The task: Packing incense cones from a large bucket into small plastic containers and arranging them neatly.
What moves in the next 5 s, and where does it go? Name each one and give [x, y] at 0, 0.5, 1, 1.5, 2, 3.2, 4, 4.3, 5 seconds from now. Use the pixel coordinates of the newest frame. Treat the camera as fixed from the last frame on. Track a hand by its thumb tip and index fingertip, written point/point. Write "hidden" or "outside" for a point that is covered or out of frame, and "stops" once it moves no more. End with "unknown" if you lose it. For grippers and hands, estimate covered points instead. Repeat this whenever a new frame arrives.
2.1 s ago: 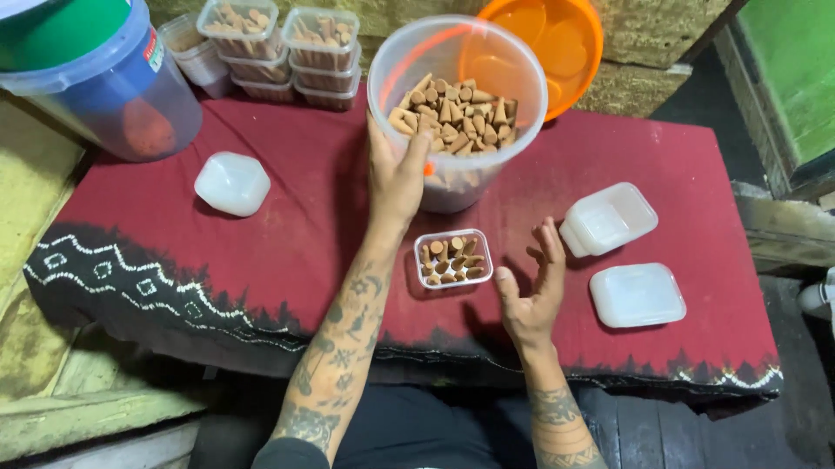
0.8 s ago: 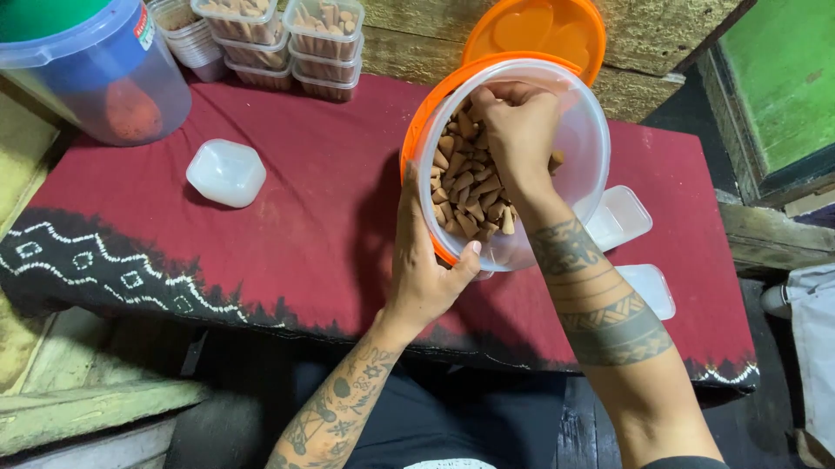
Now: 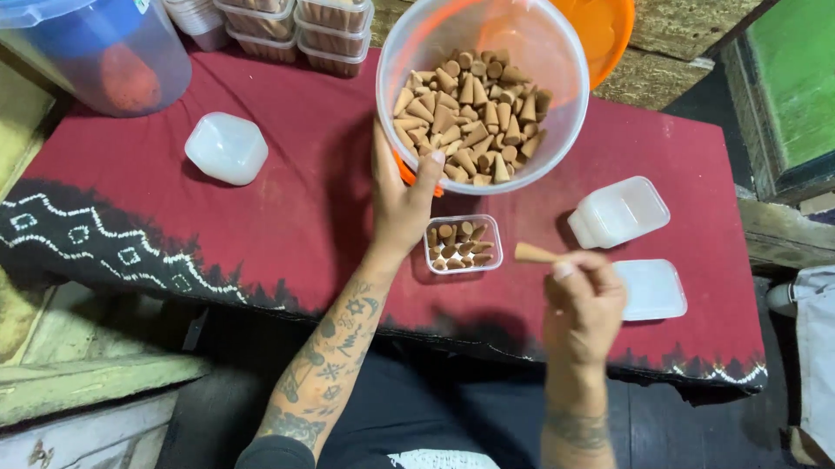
brown incense cone: [534, 253] [508, 245] [498, 251] [508, 257] [494, 220] hidden [489, 222] [495, 232] [495, 232]
left hand: [440, 150]/[386, 97] [450, 99]/[411, 61] [476, 236]/[468, 222] [500, 260]/[494, 247] [487, 225]/[493, 216] [485, 229]/[492, 220] [474, 253]/[491, 222] [475, 261]/[474, 207] [444, 280]/[419, 219]
right hand: [550, 263]/[553, 257] [524, 252]/[525, 253] [516, 256]/[520, 252] [520, 265]/[520, 261] [519, 256]/[512, 244] [517, 256]/[510, 249] [515, 258]/[507, 250] stops

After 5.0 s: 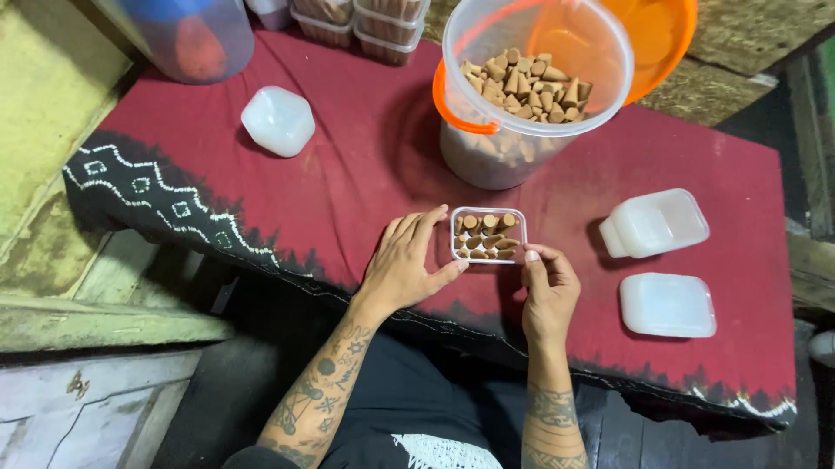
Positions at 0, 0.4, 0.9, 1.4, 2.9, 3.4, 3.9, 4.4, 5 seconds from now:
clear bucket of incense cones with orange handle: [527, 89] [527, 89] [527, 89] [527, 89] [533, 95] [524, 132] [530, 140] [533, 132] [548, 92]
small clear container of upright cones: [488, 236] [488, 239] [491, 237] [510, 240] [512, 248] stops
left hand: [460, 268]/[443, 208] [461, 267]/[444, 214] [461, 260]/[457, 228] [483, 215]/[486, 190] [536, 205]/[498, 203] [512, 194]/[507, 178] [599, 159]/[591, 154] [573, 134]/[579, 134] [484, 238]/[484, 232]
right hand: [526, 252]/[523, 243] [536, 249]/[532, 238] [508, 273]/[529, 249] [522, 275]/[556, 254] [628, 160]/[683, 131] [626, 130]/[640, 93] [627, 150]/[643, 115] [637, 120]/[647, 93] [659, 59]/[653, 68]

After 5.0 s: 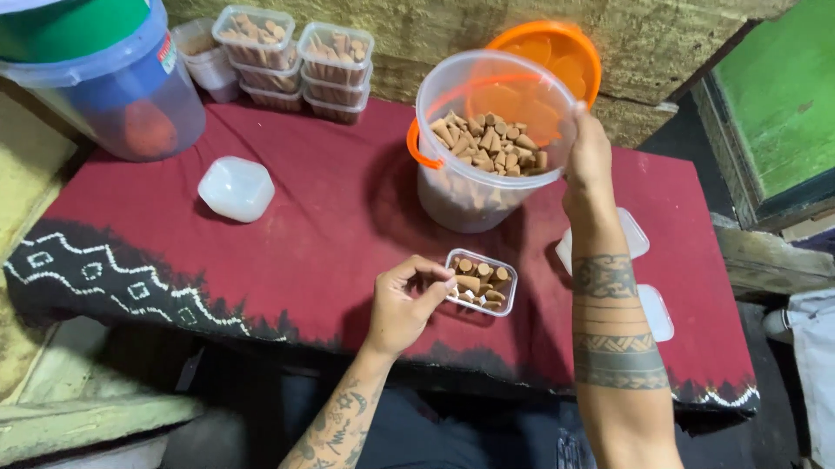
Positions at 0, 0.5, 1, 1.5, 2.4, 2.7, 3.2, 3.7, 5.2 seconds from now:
small clear container of upright cones: [479, 283] [479, 283] [477, 280] [482, 299] [484, 299] [485, 299] [483, 296] [479, 297] [474, 299]
brown incense cone: [467, 281] [490, 311] [526, 291] [506, 304] [508, 304] [493, 307] [489, 297] hidden hidden
left hand: [451, 284]/[450, 279] [474, 307]/[469, 303] [473, 321]/[467, 239] [477, 333]/[470, 260] [501, 344]/[477, 299] [499, 342]/[473, 297] [478, 336]/[469, 292] [469, 338]/[472, 297] [464, 337]/[469, 320]
right hand: [582, 104]/[579, 108] [502, 320]/[499, 307] [537, 296]/[542, 290] [516, 304]/[521, 299] [517, 308]/[519, 298] [502, 308]/[504, 297] [496, 302]/[498, 293] [473, 318]/[475, 307] [487, 325]/[479, 313]

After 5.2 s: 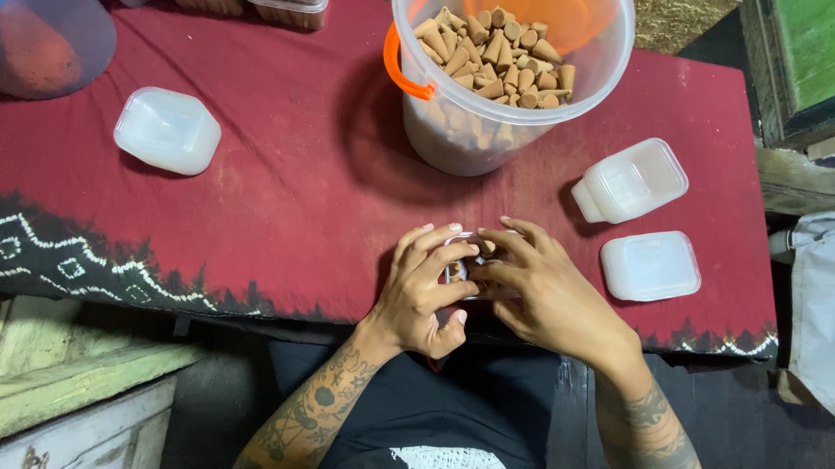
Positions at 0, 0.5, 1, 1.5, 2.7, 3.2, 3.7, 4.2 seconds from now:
clear bucket of incense cones with orange handle: [501, 61] [501, 61] [501, 61] [501, 61] [501, 61] [514, 47] [519, 97] [539, 130]
left hand: [469, 318]/[474, 294] [465, 314]/[474, 293] [462, 305]/[462, 286] [461, 301]/[463, 284] [473, 309]/[481, 276] [538, 155]/[530, 113] [517, 249]/[512, 239] [522, 274]/[523, 272]
right hand: [495, 300]/[486, 286] [484, 289]/[481, 280] [484, 296]/[483, 282] [477, 288]/[489, 283] [558, 247]/[559, 223] [558, 250]/[552, 233] [595, 255]/[601, 237] [522, 182]/[538, 157]

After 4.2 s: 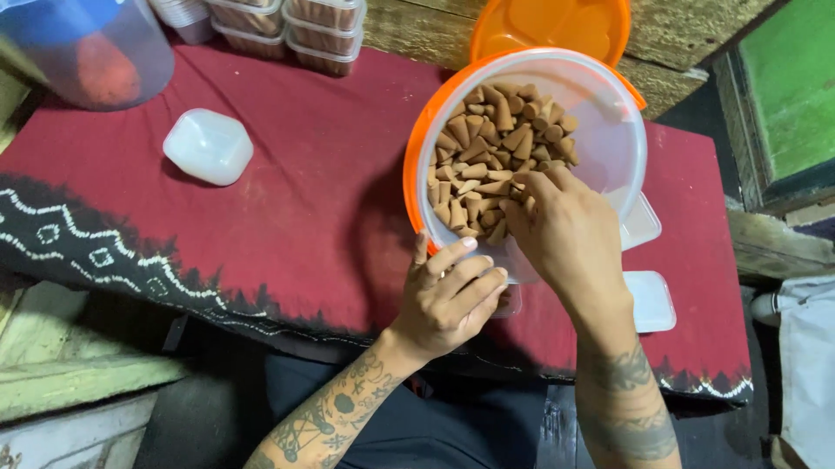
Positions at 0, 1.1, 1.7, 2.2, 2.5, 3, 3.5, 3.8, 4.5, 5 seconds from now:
clear bucket of incense cones with orange handle: [528, 163] [513, 112] [515, 114] [515, 110] [516, 110] [519, 107] [516, 95] [519, 100] [505, 164] [515, 146]
brown incense cone: hidden [519, 289] [499, 296] [492, 299] stops
left hand: [507, 278]/[508, 275] [497, 195]/[505, 172] [494, 185]/[502, 161] [502, 172]/[513, 141] [501, 168]/[514, 137] [497, 170]/[513, 135] [508, 172]/[507, 139] [496, 205]/[491, 189] [472, 296]/[471, 266] [522, 222]/[508, 197]
right hand: [512, 202]/[526, 181] [526, 310]/[532, 291] [519, 303]/[511, 303] [508, 317]/[493, 296] [504, 323]/[489, 296] [522, 308]/[514, 280] [535, 258]/[533, 255] [538, 261]/[546, 243] [555, 240]/[613, 196] [549, 227]/[611, 189]

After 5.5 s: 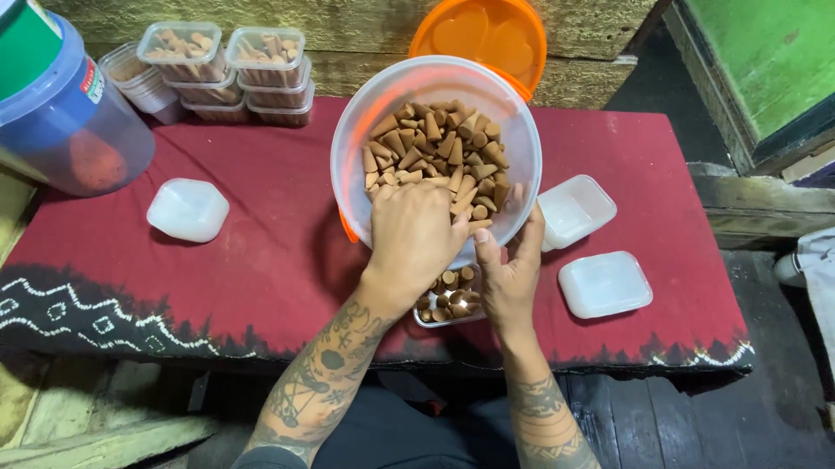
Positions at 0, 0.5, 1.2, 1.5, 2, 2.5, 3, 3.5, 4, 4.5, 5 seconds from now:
clear bucket of incense cones with orange handle: [437, 159] [438, 124] [442, 132] stops
small clear container of upright cones: [450, 296] [450, 296] [450, 296] [450, 296] [455, 293] [455, 292] [453, 295] [455, 295] [449, 288] [447, 263] [449, 266]
brown incense cone: hidden [411, 233] [423, 260] [465, 286] stops
left hand: [462, 212]/[444, 206] [403, 243]/[390, 230] [419, 276]/[416, 262] [457, 296]/[460, 287] [481, 306]/[484, 303] [461, 307]/[473, 292] [468, 326]/[463, 289] [451, 313]/[446, 254] [435, 305]/[432, 239] [425, 286]/[405, 237] [419, 279]/[401, 240]
right hand: [482, 226]/[529, 182] [494, 157]/[517, 131] [517, 252]/[530, 230] [508, 295]/[492, 290] [506, 291]/[489, 286] [503, 295]/[487, 287] [492, 298]/[478, 291] [491, 295]/[485, 280] [486, 289]/[480, 278] [477, 293]/[489, 259] [476, 292]/[490, 258]

